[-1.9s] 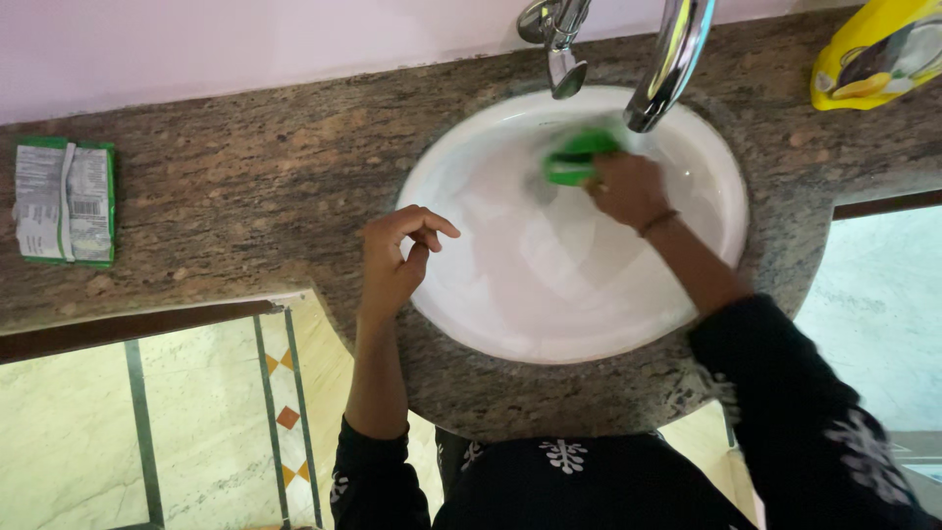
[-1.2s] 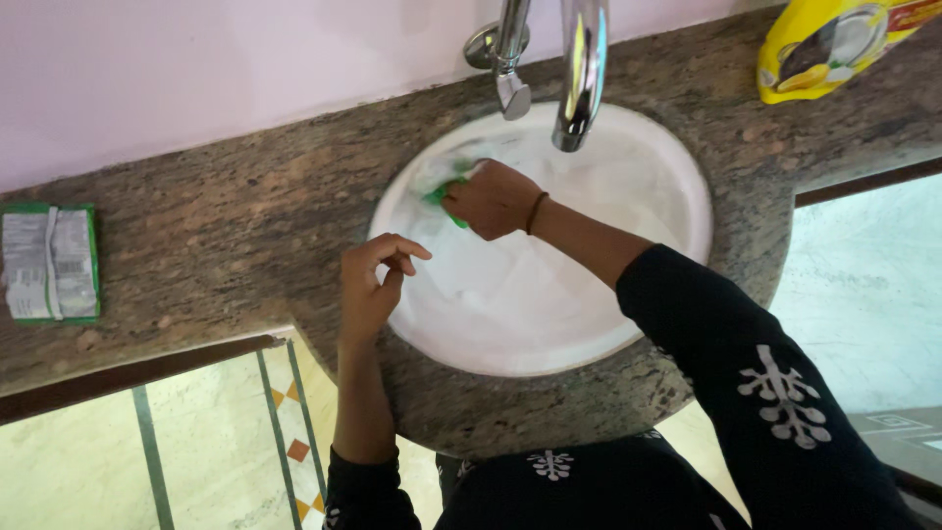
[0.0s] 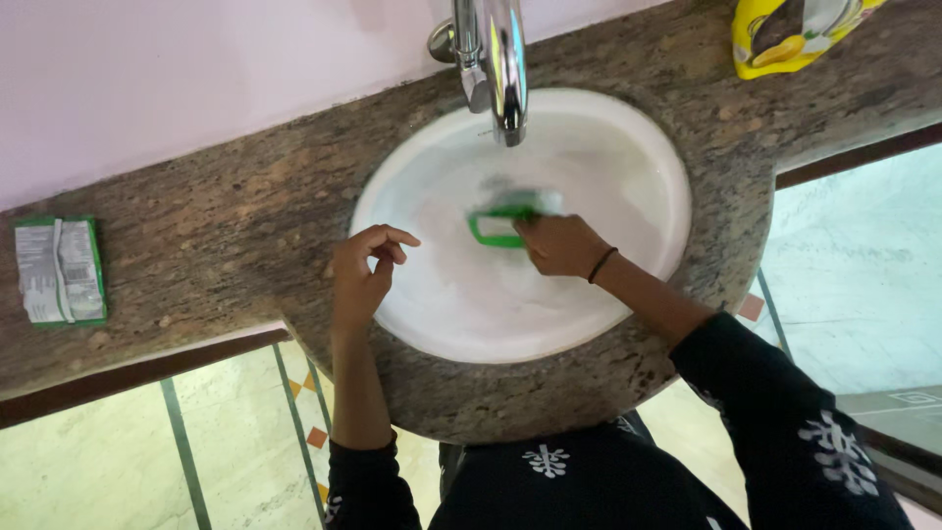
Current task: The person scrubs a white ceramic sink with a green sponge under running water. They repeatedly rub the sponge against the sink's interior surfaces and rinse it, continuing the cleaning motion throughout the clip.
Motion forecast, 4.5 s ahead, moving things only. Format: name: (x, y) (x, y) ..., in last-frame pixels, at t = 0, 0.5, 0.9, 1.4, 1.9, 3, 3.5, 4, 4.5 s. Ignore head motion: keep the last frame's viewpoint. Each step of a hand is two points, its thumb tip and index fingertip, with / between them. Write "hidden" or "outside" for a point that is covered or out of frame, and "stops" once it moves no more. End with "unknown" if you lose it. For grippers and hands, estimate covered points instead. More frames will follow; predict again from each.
green scrub brush with white pad: (508, 221) (500, 225) (514, 210) (504, 214) (466, 212) (441, 255) (520, 279) (432, 284) (550, 273)
left hand: (383, 262)/(414, 241) (468, 253)/(494, 216) (509, 244)/(504, 180) (466, 247)/(501, 189) (428, 249)/(453, 188) (423, 248)/(431, 221) (516, 290)/(530, 249) (434, 287)/(442, 254) (530, 275)/(554, 246)
right hand: (527, 246)/(522, 231) (518, 237)/(509, 226) (534, 222)/(511, 212) (555, 185)/(524, 152) (554, 176)/(536, 179) (535, 193)/(553, 195) (539, 209)/(543, 208) (545, 208)/(546, 207) (542, 215)/(543, 212)

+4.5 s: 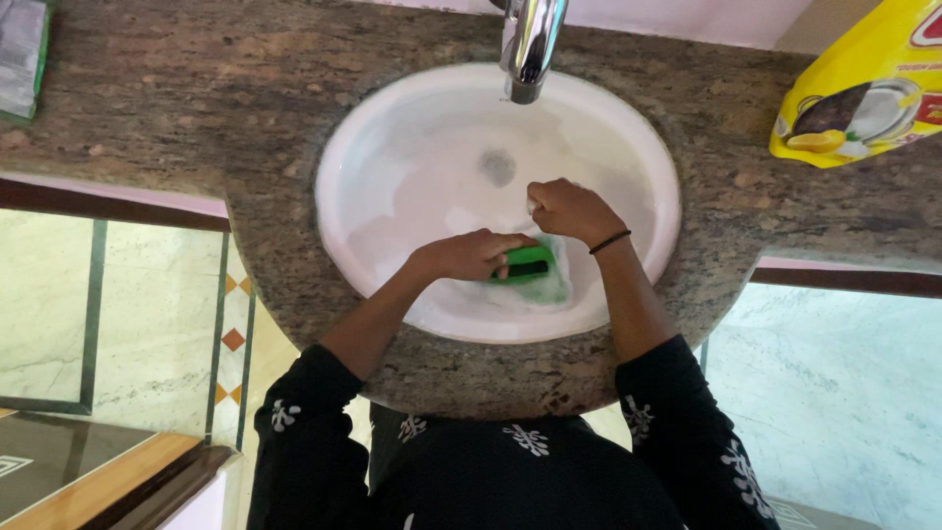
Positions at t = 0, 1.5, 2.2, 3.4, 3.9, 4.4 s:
green scrub brush with white pad: (524, 269) (499, 253) (494, 271) (507, 233) (507, 222) (499, 279)
left hand: (504, 264)/(538, 245) (468, 256)/(488, 238) (451, 260)/(476, 255) (458, 251)/(492, 226) (457, 248)/(489, 213) (456, 287)/(474, 274)
right hand: (539, 210)/(541, 208) (505, 254)/(516, 241) (517, 264)/(525, 261) (522, 237)/(530, 225) (520, 229)/(529, 216) (519, 275)/(522, 271)

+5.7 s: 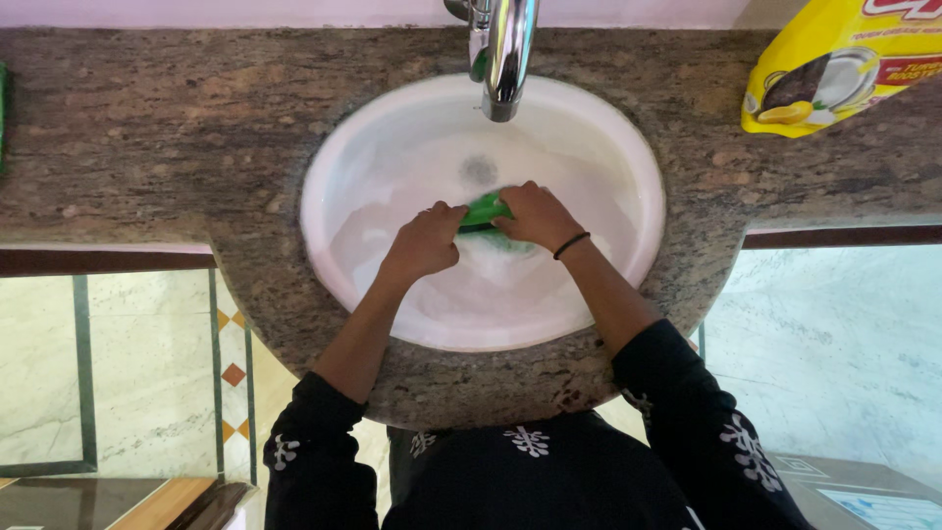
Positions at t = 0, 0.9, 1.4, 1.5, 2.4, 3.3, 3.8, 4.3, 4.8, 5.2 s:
green scrub brush with white pad: (489, 216) (385, 174) (400, 244) (443, 269) (412, 178) (493, 150) (407, 166) (413, 173) (507, 137) (556, 241)
left hand: (446, 245)/(463, 212) (353, 189)/(383, 170) (340, 192)/(368, 172) (337, 192)/(364, 169) (350, 203)/(379, 180) (379, 215)/(413, 197) (375, 226)/(413, 209) (378, 229)/(413, 212) stops
right hand: (496, 227)/(506, 210) (392, 193)/(385, 181) (414, 238)/(428, 238) (452, 261)/(453, 255) (431, 203)/(427, 194) (494, 191)/(498, 185) (444, 209)/(427, 189) (428, 222)/(438, 227) (502, 167)/(506, 149) (537, 233)/(552, 231)

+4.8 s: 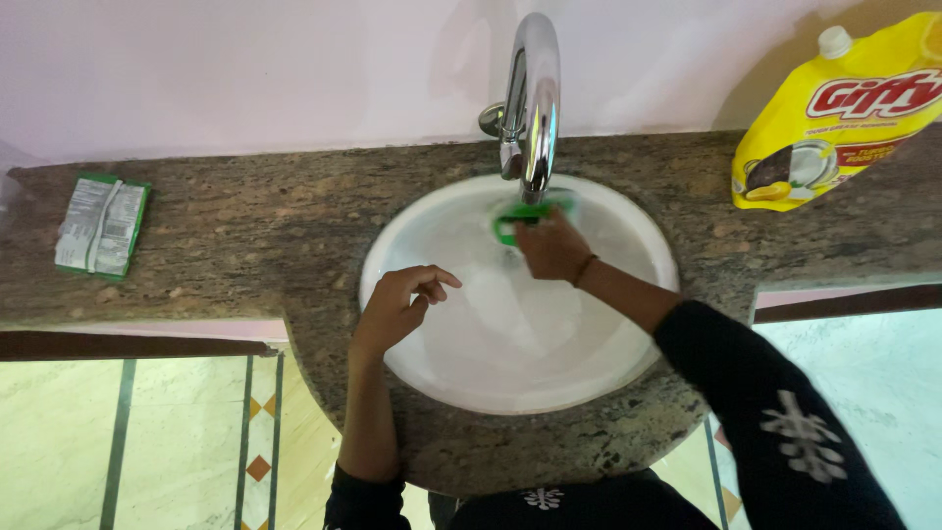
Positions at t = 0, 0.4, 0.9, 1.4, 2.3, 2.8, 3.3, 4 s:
green scrub brush with white pad: (530, 219) (579, 308) (505, 358) (588, 243) (485, 239) (453, 329) (489, 282) (514, 251)
left hand: (420, 299)/(455, 284) (422, 302)/(458, 288) (417, 303)/(456, 285) (416, 310)/(456, 294) (380, 281)/(406, 264) (372, 280)/(391, 263) (382, 283)/(408, 268) (394, 283)/(420, 269)
right hand: (527, 245)/(529, 229) (561, 302)/(575, 300) (497, 334)/(499, 327) (568, 264)/(571, 260) (501, 225)/(490, 231) (455, 320)/(447, 304) (483, 286)/(495, 255) (517, 252)/(522, 236)

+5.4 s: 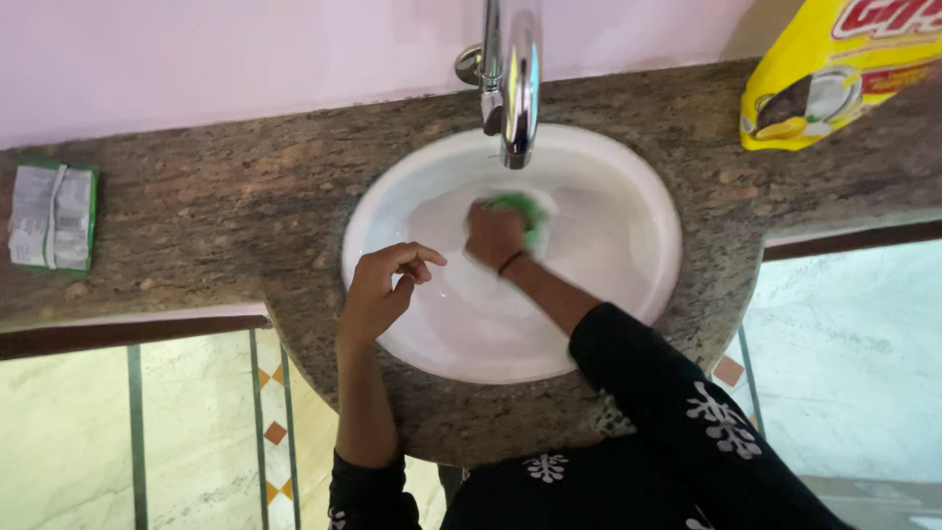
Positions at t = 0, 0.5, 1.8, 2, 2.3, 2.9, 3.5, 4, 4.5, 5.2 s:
green scrub brush with white pad: (515, 215) (554, 267) (502, 220) (506, 285) (497, 221) (509, 260) (466, 294) (446, 288) (541, 267) (531, 282)
left hand: (404, 279)/(438, 258) (394, 287)/(430, 264) (404, 291)/(441, 272) (403, 292)/(441, 270) (403, 292)/(442, 270) (411, 290)/(448, 272) (403, 291)/(443, 267) (402, 294)/(443, 266) (406, 291)/(443, 275) (413, 301)/(453, 282)
right hand: (480, 234)/(486, 216) (558, 297)/(554, 299) (489, 234)/(494, 232) (500, 287)/(502, 276) (488, 234)/(494, 233) (506, 260)/(508, 257) (463, 297)/(473, 288) (430, 282)/(437, 275) (534, 275)/(540, 267) (527, 288)/(532, 277)

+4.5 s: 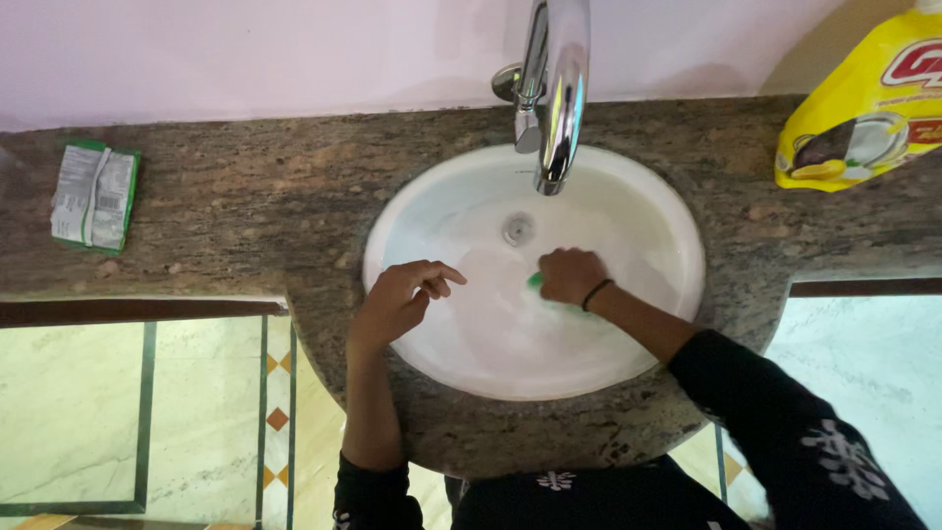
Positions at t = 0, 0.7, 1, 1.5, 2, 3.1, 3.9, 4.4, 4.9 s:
green scrub brush with white pad: (555, 281) (544, 295) (478, 278) (582, 283) (457, 319) (579, 298) (444, 202) (630, 263) (515, 229)
left hand: (421, 293)/(460, 281) (427, 304)/(469, 289) (426, 299)/(467, 281) (418, 300)/(459, 286) (410, 295)/(449, 273) (390, 286)/(426, 268) (394, 289)/(429, 266) (401, 291)/(440, 272) (401, 292)/(442, 273)
right hand: (547, 288)/(554, 280) (540, 301)/(544, 290) (476, 274)/(481, 270) (589, 284)/(580, 274) (460, 317)/(451, 304) (576, 286)/(582, 282) (440, 234)/(450, 229) (597, 283)/(598, 274) (517, 230)/(528, 222)

